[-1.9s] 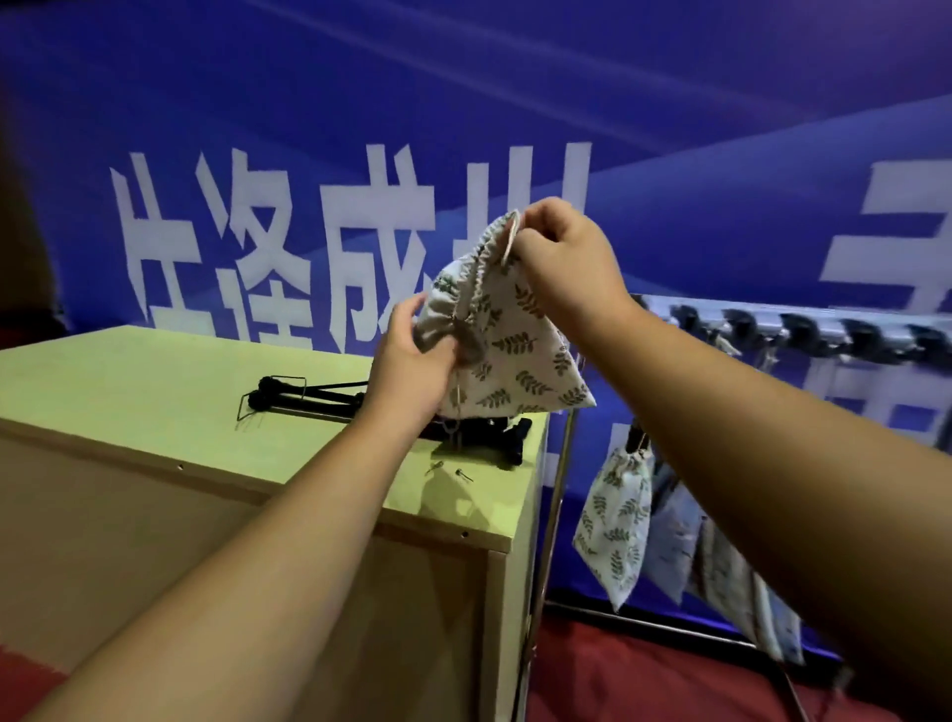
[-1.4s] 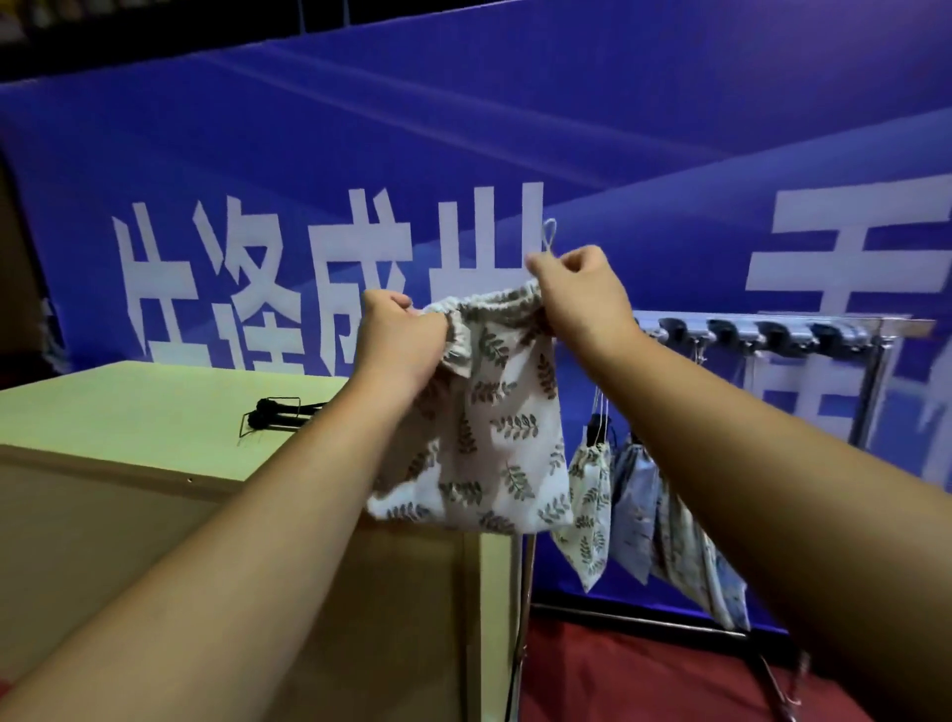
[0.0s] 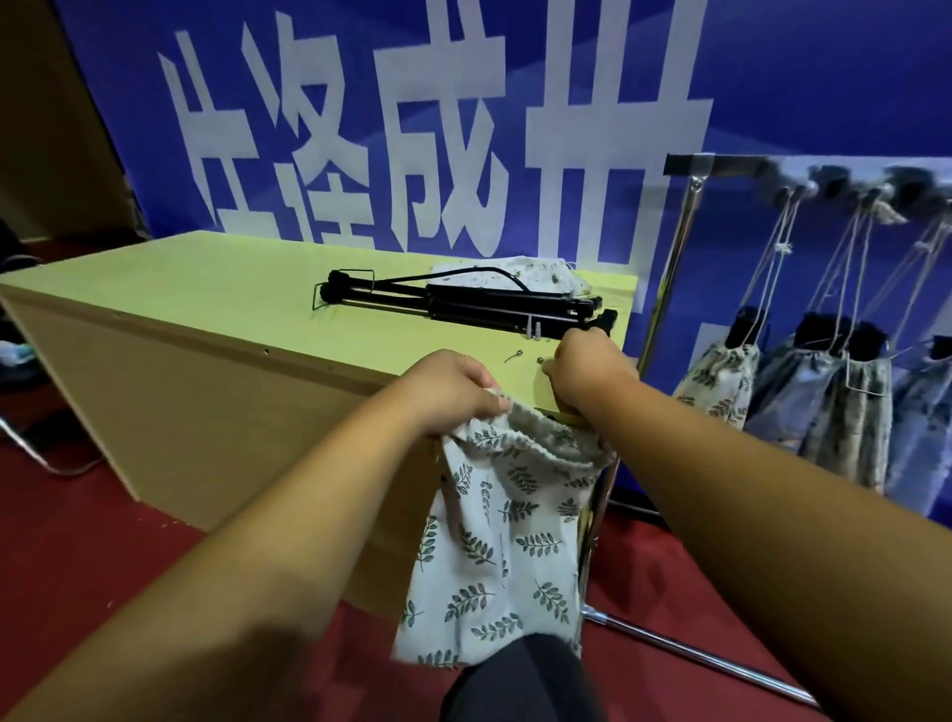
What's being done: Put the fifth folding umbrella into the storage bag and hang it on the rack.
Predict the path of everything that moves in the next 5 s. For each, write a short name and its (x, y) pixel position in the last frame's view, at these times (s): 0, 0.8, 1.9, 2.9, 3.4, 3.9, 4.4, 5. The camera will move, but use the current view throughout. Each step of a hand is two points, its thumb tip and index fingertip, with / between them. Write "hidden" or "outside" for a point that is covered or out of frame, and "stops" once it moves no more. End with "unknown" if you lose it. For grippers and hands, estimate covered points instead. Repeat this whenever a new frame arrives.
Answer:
white leaf-print drawstring bag: (498, 536) (684, 550) (731, 683) outside stops
small metal screw: (543, 360) (750, 396) hidden hidden hidden hidden hidden (491, 341)
left hand: (507, 407)/(499, 404) (698, 417)/(691, 429) (715, 602)/(718, 604) (696, 575)/(705, 589) (649, 395)/(663, 411) (504, 306)/(517, 313) (480, 309)/(490, 312) (478, 312)/(488, 317)
right hand: (558, 361)/(572, 371) (756, 395)/(752, 421) (765, 639)/(727, 611) (737, 584)/(715, 593) (704, 409)/(678, 414) (587, 290)/(566, 299) (513, 298)/(517, 289) (518, 304)/(520, 287)

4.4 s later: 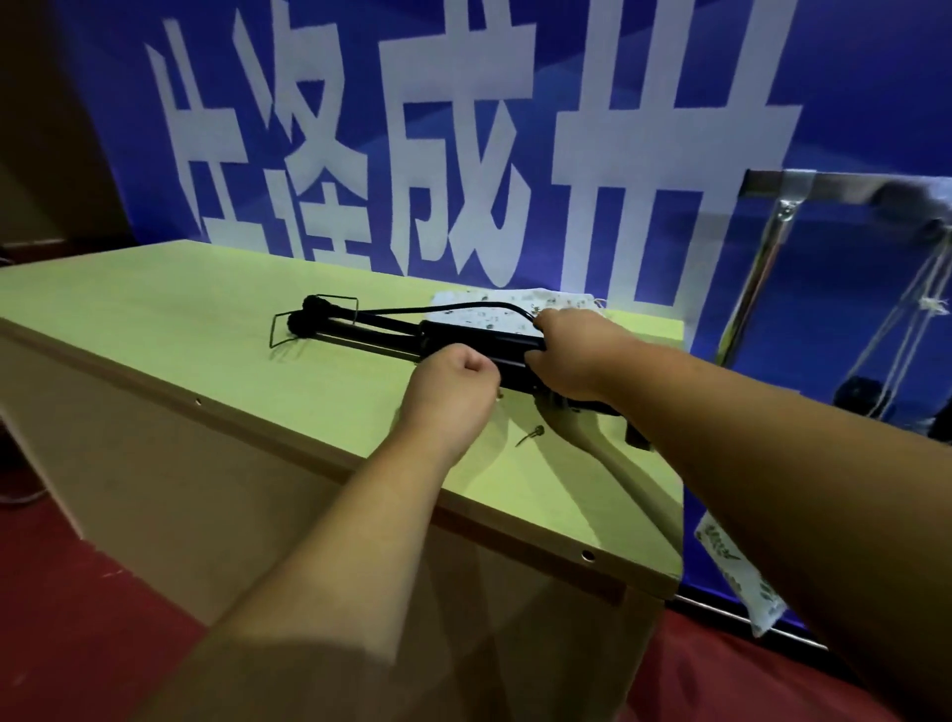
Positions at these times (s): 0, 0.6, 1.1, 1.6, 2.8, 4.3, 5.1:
black hand air pump with hose: (476, 339) (483, 330) (495, 273) (604, 161) (827, 235) (795, 673) (818, 692)
left hand: (488, 365)/(502, 369) (484, 368)/(499, 375) (498, 359)/(499, 358) (665, 151)/(629, 143) outside (780, 657)/(777, 654) (731, 547)/(657, 489)
right hand: (534, 349)/(539, 336) (539, 355)/(542, 332) (567, 302)/(573, 291) (734, 196)/(716, 215) outside outside outside

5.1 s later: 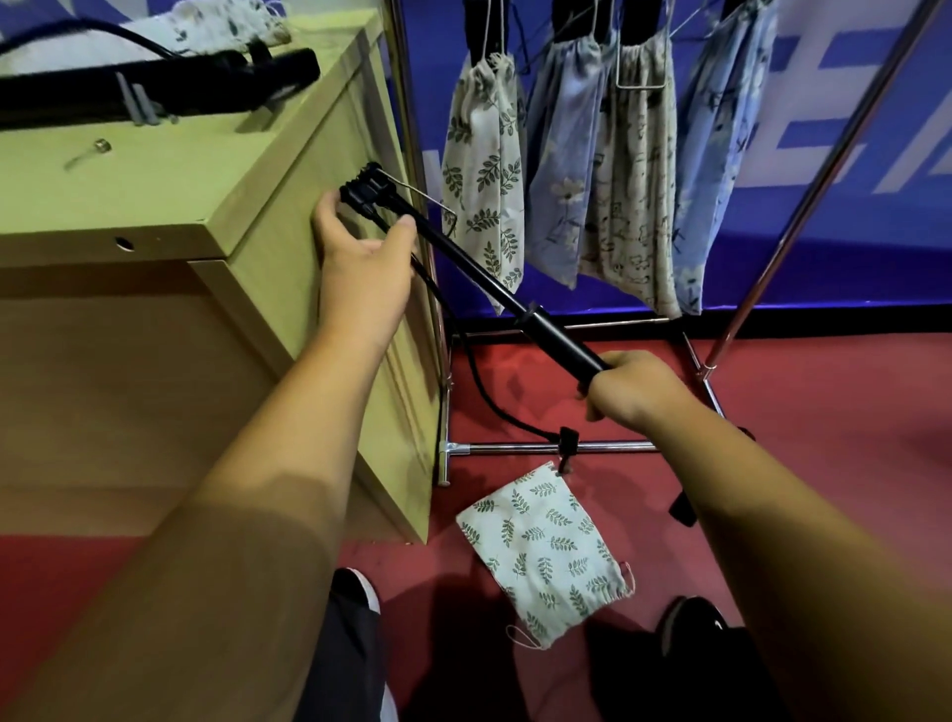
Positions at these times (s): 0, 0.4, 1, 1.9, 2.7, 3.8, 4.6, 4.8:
black hand air pump with hose: (547, 336) (559, 354) (569, 365) (567, 327) (589, 293) (598, 317) (615, 320) (614, 321)
left hand: (398, 223)/(332, 197) (424, 233)/(398, 230) (496, 236)/(463, 265) (529, 313)/(527, 300) (551, 424)/(566, 396) (566, 430)/(585, 424) (588, 424)/(594, 425) (589, 430)/(584, 432)
right hand: (600, 406)/(578, 395) (597, 415)/(571, 403) (579, 400)/(554, 392) (546, 341)/(547, 318) (585, 270)/(564, 277) (609, 278)/(570, 309) (641, 282)/(586, 308) (636, 290)/(581, 320)

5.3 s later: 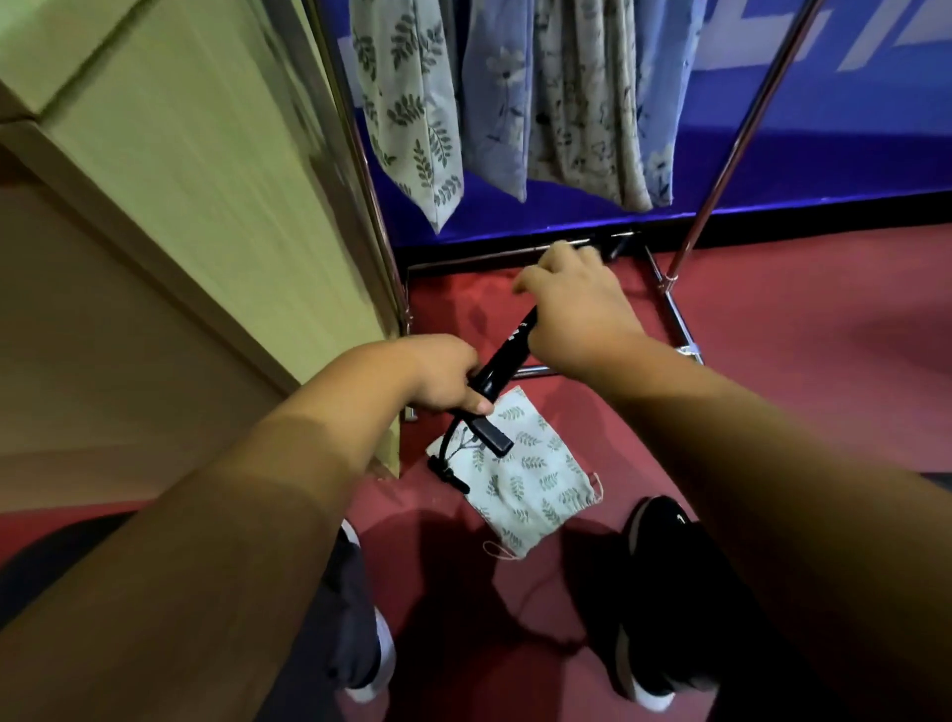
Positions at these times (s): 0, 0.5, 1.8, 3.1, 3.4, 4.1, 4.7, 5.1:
white leaf-print drawstring bag: (518, 473) (518, 473) (512, 447) (508, 431) (480, 441) (416, 472) (417, 381) (389, 392)
black hand air pump with hose: (535, 327) (550, 512) (583, 442) (564, 405) (584, 383) (535, 380) (515, 345) (551, 350)
left hand: (489, 410)/(463, 396) (493, 484)/(491, 483) (513, 547)/(514, 538) (494, 449)/(494, 435) (471, 354)/(458, 364) (429, 354)/(440, 315) (404, 310)/(435, 281) (385, 324)/(408, 282)
right hand: (534, 327)/(520, 294) (541, 541)/(542, 525) (585, 447)/(579, 438) (558, 413)/(556, 396) (520, 344)/(539, 349) (468, 308)/(477, 316) (444, 294)/(460, 303) (491, 308)/(502, 305)

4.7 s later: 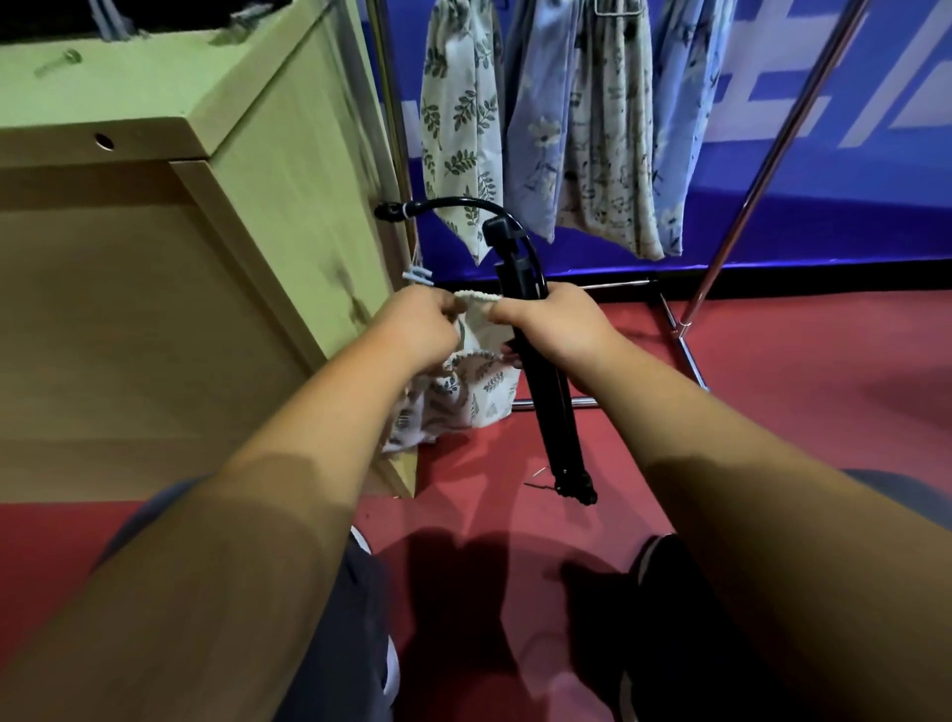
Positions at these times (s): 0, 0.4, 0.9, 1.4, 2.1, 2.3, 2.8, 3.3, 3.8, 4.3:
white leaf-print drawstring bag: (461, 380) (431, 395) (444, 375) (425, 373) (459, 394) (465, 407) (491, 380) (489, 371) (467, 414) (494, 435)
black hand air pump with hose: (541, 362) (572, 370) (593, 389) (612, 401) (523, 386) (525, 383) (573, 450) (511, 421) (509, 330) (476, 309)
left hand: (444, 328)/(472, 305) (426, 339)/(447, 305) (426, 327)/(437, 293) (412, 319)/(442, 275) (449, 343)/(489, 301) (453, 346)/(512, 319) (462, 351)/(522, 329) (481, 373)/(542, 342) (497, 373)/(513, 342) (491, 365)/(491, 335)
right hand: (483, 314)/(495, 323) (521, 330)/(531, 328) (528, 352)/(543, 351) (545, 372)/(566, 376) (513, 411)/(512, 399) (519, 415)/(522, 406) (509, 401)/(527, 411) (501, 373)/(478, 368) (503, 353)/(483, 362) (523, 377)/(534, 394)

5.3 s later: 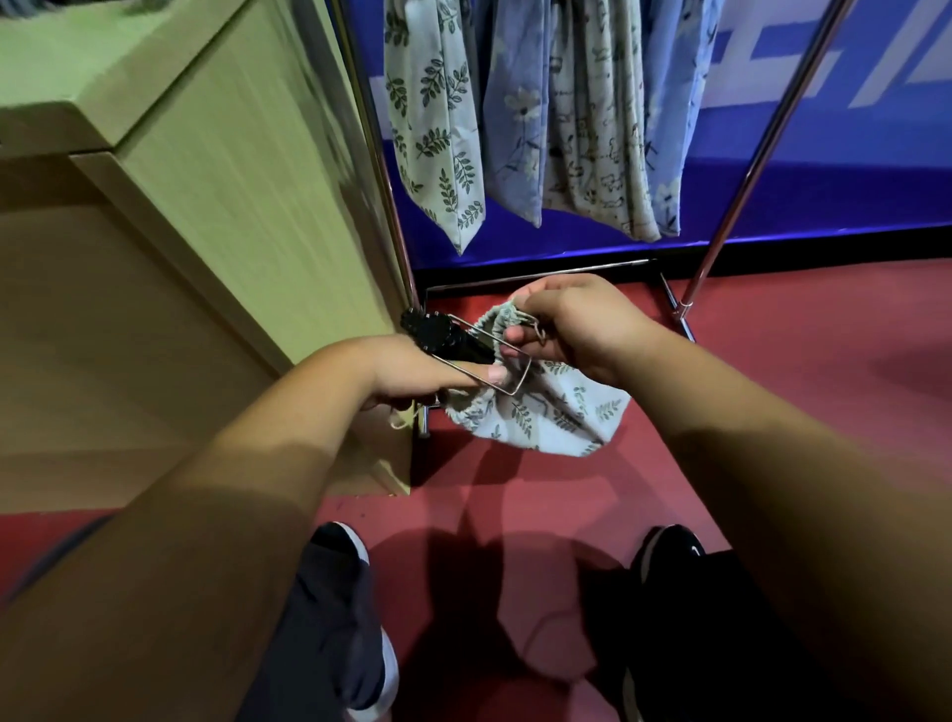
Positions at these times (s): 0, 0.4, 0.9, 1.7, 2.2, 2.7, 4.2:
white leaf-print drawstring bag: (538, 399) (505, 409) (475, 412) (487, 411) (484, 433) (503, 416) (533, 414)
black hand air pump with hose: (458, 341) (449, 334) (424, 334) (436, 350) (449, 361) (443, 362) (523, 329)
left hand: (516, 376)/(490, 376) (474, 376)/(453, 366) (416, 361)/(400, 348) (392, 341)/(391, 348) (410, 315)/(391, 320) (415, 270)/(418, 283) (485, 180)/(478, 250)
right hand: (523, 309)/(508, 311) (551, 310)/(553, 311) (572, 287)/(555, 275) (571, 289)/(558, 262) (566, 358)/(583, 373) (559, 337)/(538, 341) (582, 287)/(595, 336)

